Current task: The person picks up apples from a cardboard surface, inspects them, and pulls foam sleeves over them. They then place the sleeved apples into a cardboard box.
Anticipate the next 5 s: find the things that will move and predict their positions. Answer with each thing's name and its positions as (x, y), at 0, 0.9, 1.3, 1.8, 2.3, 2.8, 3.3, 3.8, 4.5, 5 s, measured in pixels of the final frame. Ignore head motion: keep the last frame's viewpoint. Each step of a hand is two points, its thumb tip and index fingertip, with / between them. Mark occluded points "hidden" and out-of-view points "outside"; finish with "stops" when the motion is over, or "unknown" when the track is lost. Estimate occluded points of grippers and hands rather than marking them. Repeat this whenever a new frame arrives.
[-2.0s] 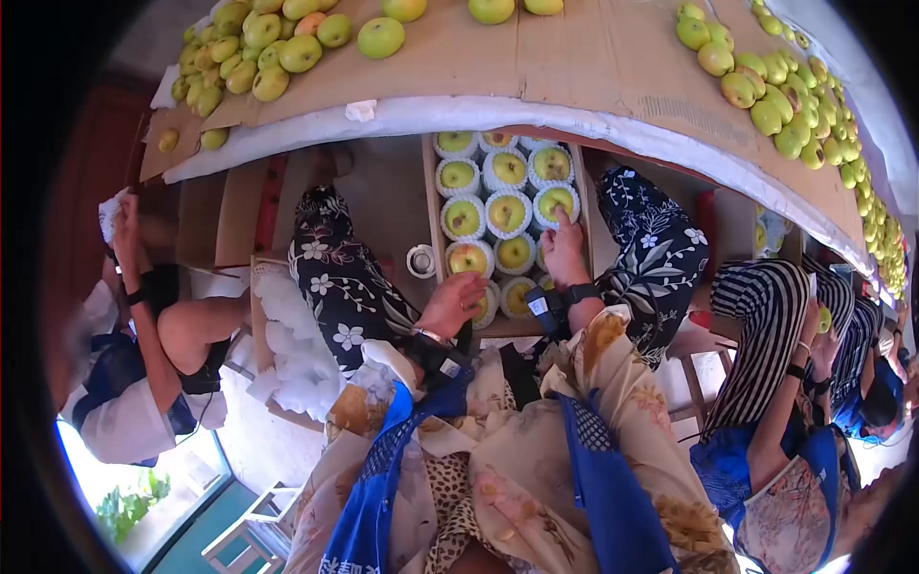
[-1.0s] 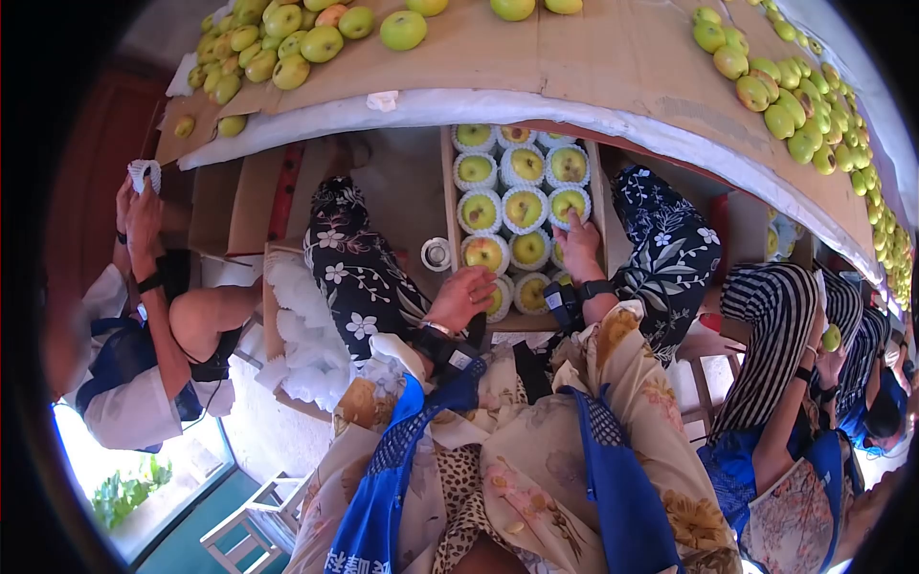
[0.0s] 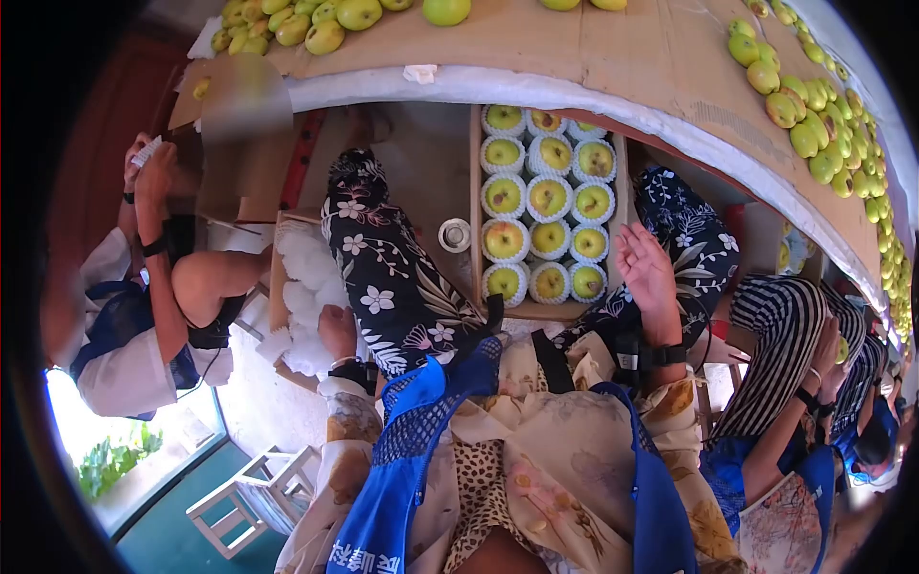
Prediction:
white foam net sleeve: hidden (306, 319) (313, 300) (545, 244) (534, 243) (539, 245) (541, 249) (563, 232) (522, 247) (552, 230)
left hand: (351, 317)/(340, 308) (321, 325)/(310, 322) (314, 306)/(304, 295) (535, 243)/(534, 220) (538, 262)/(531, 228) (510, 253)/(498, 215) (529, 278)/(526, 228) (530, 280)/(532, 243) (517, 261)/(522, 245) (523, 268)/(534, 260)
right hand: (646, 237)/(637, 227) (642, 235)/(632, 222) (627, 235)/(618, 221) (534, 277)/(552, 243) (546, 266)/(548, 258) (579, 243)/(566, 236) (561, 260)/(564, 220) (601, 232)/(587, 217) (552, 275)/(558, 239) (599, 228)/(575, 210)

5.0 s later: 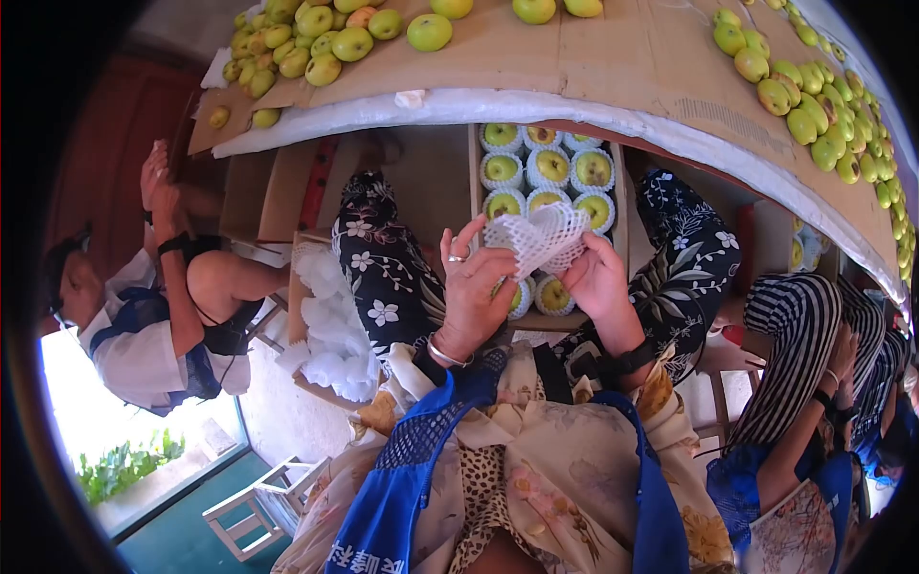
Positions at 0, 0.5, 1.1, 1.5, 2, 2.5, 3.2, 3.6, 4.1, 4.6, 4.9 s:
yellow-green apple: (452, 6) (452, 6) (452, 6) (452, 6) (452, 6) (452, 6) (452, 6) (505, 25) (630, 100) (588, 257) (581, 245)
white foam net sleeve: (536, 238) (528, 261) (525, 272) (534, 250) (518, 267) (505, 249) (418, 226) (418, 230) (454, 227) (515, 278) (519, 249)
left hand: (509, 275)/(516, 268) (534, 293)/(523, 220) (534, 278)/(524, 237) (541, 281)/(504, 221) (542, 294)/(541, 281) (526, 271)/(531, 267) (432, 246)/(425, 238) (435, 256)/(430, 240) (448, 256)/(448, 232) (495, 309)/(499, 257) (487, 277)/(475, 233)
right hand: (584, 233)/(560, 217) (568, 250)/(539, 238) (527, 272)/(529, 232) (532, 234)/(530, 225) (511, 222)/(514, 209) (493, 184)/(485, 168) (474, 11)/outside (455, 18)/outside (624, 116)/(635, 63) (627, 249)/(567, 228) (602, 258)/(573, 223)

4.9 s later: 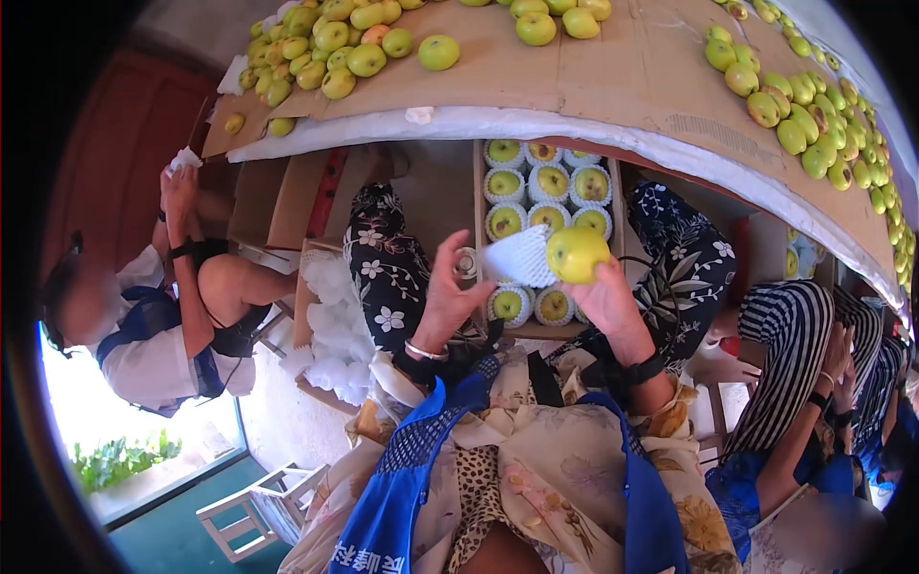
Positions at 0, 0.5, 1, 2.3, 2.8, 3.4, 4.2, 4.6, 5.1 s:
yellow-green apple: (577, 254) (520, 286) (544, 260) (501, 239) (482, 230) (528, 240) (538, 246) (500, 263) (484, 265)
white foam net sleeve: (520, 257) (508, 254) (509, 259) (501, 210) (484, 217) (528, 223) (534, 245) (503, 263) (485, 267)
left hand: (490, 284)/(479, 242) (502, 259)/(512, 252) (500, 280)/(503, 280) (502, 254)/(486, 217) (482, 246)/(455, 215) (501, 261)/(494, 234) (466, 240)/(458, 219) (471, 229)/(506, 224) (459, 235)/(493, 227)
right hand: (596, 265)/(571, 234) (515, 319)/(529, 256) (532, 287)/(555, 238) (539, 240)/(540, 229) (503, 281)/(509, 258) (533, 253)/(543, 227) (547, 254)/(542, 228) (518, 267)/(524, 227) (501, 283)/(510, 245)

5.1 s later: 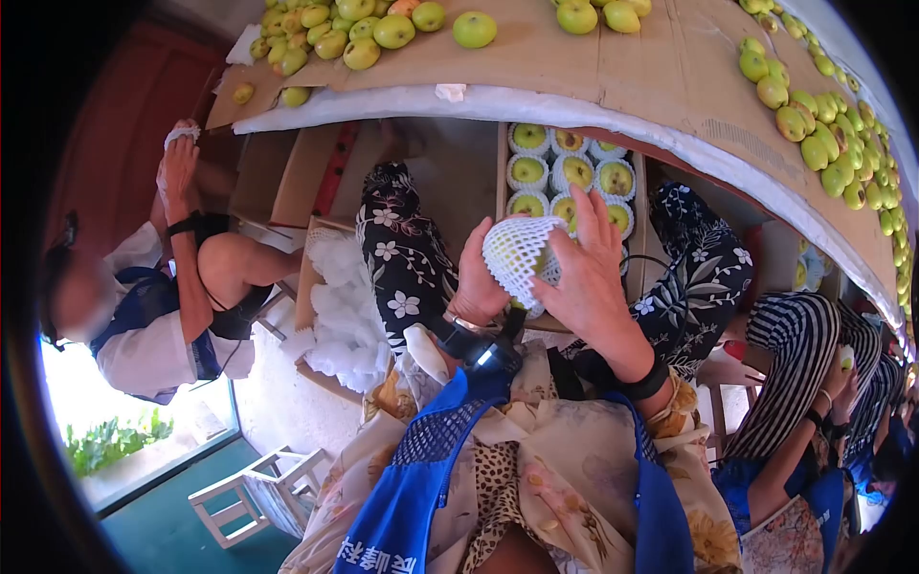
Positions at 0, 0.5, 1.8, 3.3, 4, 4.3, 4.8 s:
yellow-green apple: (518, 255) (527, 255) (535, 265) (522, 253) (517, 245) (503, 238) (550, 254)
white foam net sleeve: (518, 257) (527, 258) (540, 270) (520, 266) (515, 257) (504, 251) (543, 259)
left hand: (490, 221)/(527, 215) (493, 223)/(523, 213) (501, 223)/(538, 228) (500, 228)/(538, 225) (486, 228)/(512, 225) (466, 223)/(500, 208) (506, 226)/(530, 215)
right hand: (538, 275)/(550, 237) (533, 273)/(551, 236) (570, 293)/(563, 278) (566, 269)/(564, 242) (544, 271)/(553, 263) (540, 298)/(556, 274) (528, 283)/(575, 209)

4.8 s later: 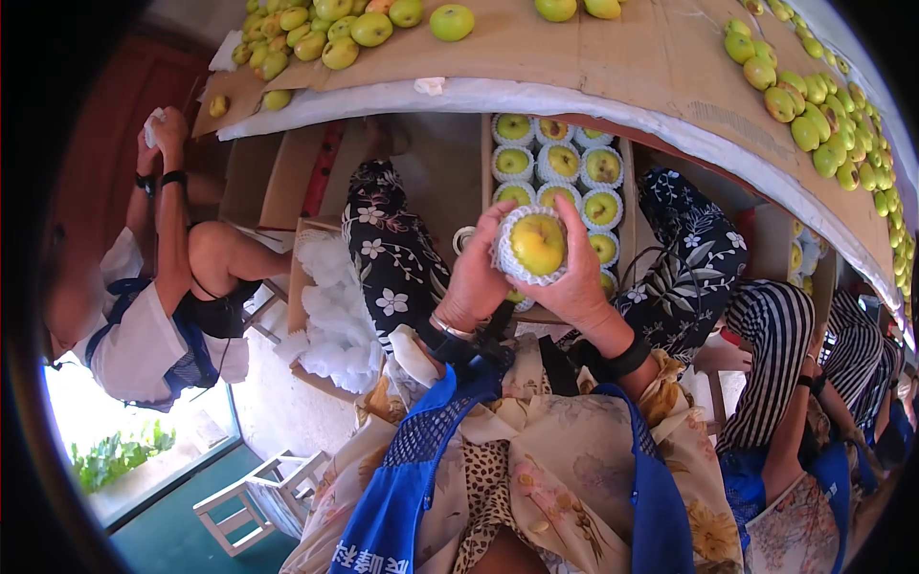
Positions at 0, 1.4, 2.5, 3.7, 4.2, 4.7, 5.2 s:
yellow-green apple: (536, 244) (581, 234) (607, 290) (605, 294) (614, 293) (608, 292) (604, 294)
white foam net sleeve: (528, 250) (582, 236) (607, 290) (605, 292) (616, 289) (609, 290) (604, 292)
left hand: (488, 217)/(514, 205) (583, 236)/(568, 202) (611, 292)/(597, 267) (604, 277)/(587, 269) (617, 297)/(611, 269) (611, 296)/(597, 264) (589, 264)/(582, 258)
right hand: (514, 275)/(558, 197) (591, 243)/(590, 207) (725, 273)/(724, 251) unknown

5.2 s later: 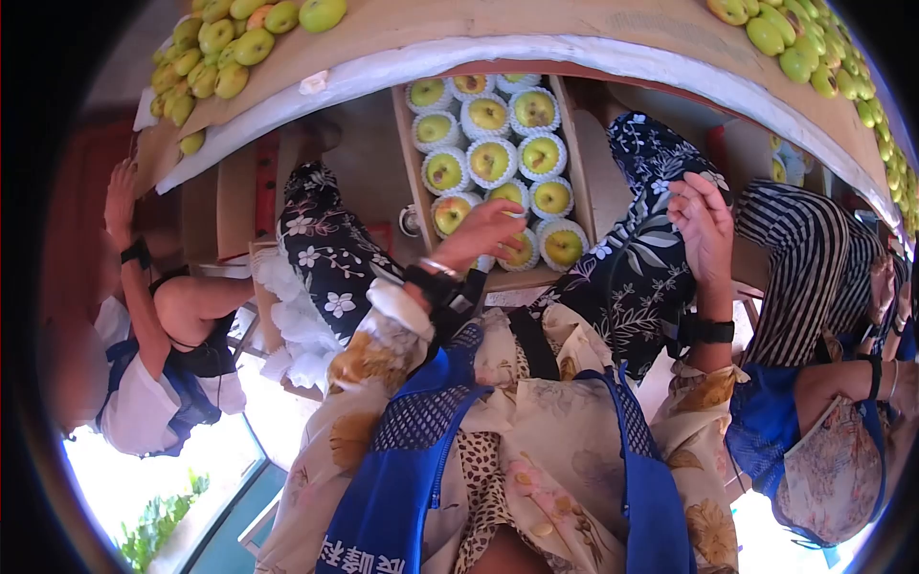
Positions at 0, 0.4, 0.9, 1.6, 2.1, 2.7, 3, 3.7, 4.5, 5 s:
white foam net sleeve: hidden hidden hidden (296, 280) (461, 231) (450, 226) (469, 243) (498, 252) (452, 224) (480, 232)
left hand: (524, 222)/(521, 215) (356, 238)/(356, 225) (353, 328)/(346, 317) (289, 302)/(279, 292) (435, 251)/(437, 210) (443, 250)/(437, 202) (452, 252)/(455, 212) (483, 271)/(482, 239) (424, 224)/(415, 200) (426, 230)/(440, 223)
right hand: (696, 201)/(688, 176) (689, 198)/(684, 173) (690, 196)/(686, 173) (650, 195)/(649, 170) (510, 223)/(499, 206) (483, 245)/(479, 219) (494, 232)/(496, 223) (519, 197)/(510, 185) (487, 235)/(480, 222) (517, 204)/(508, 184)

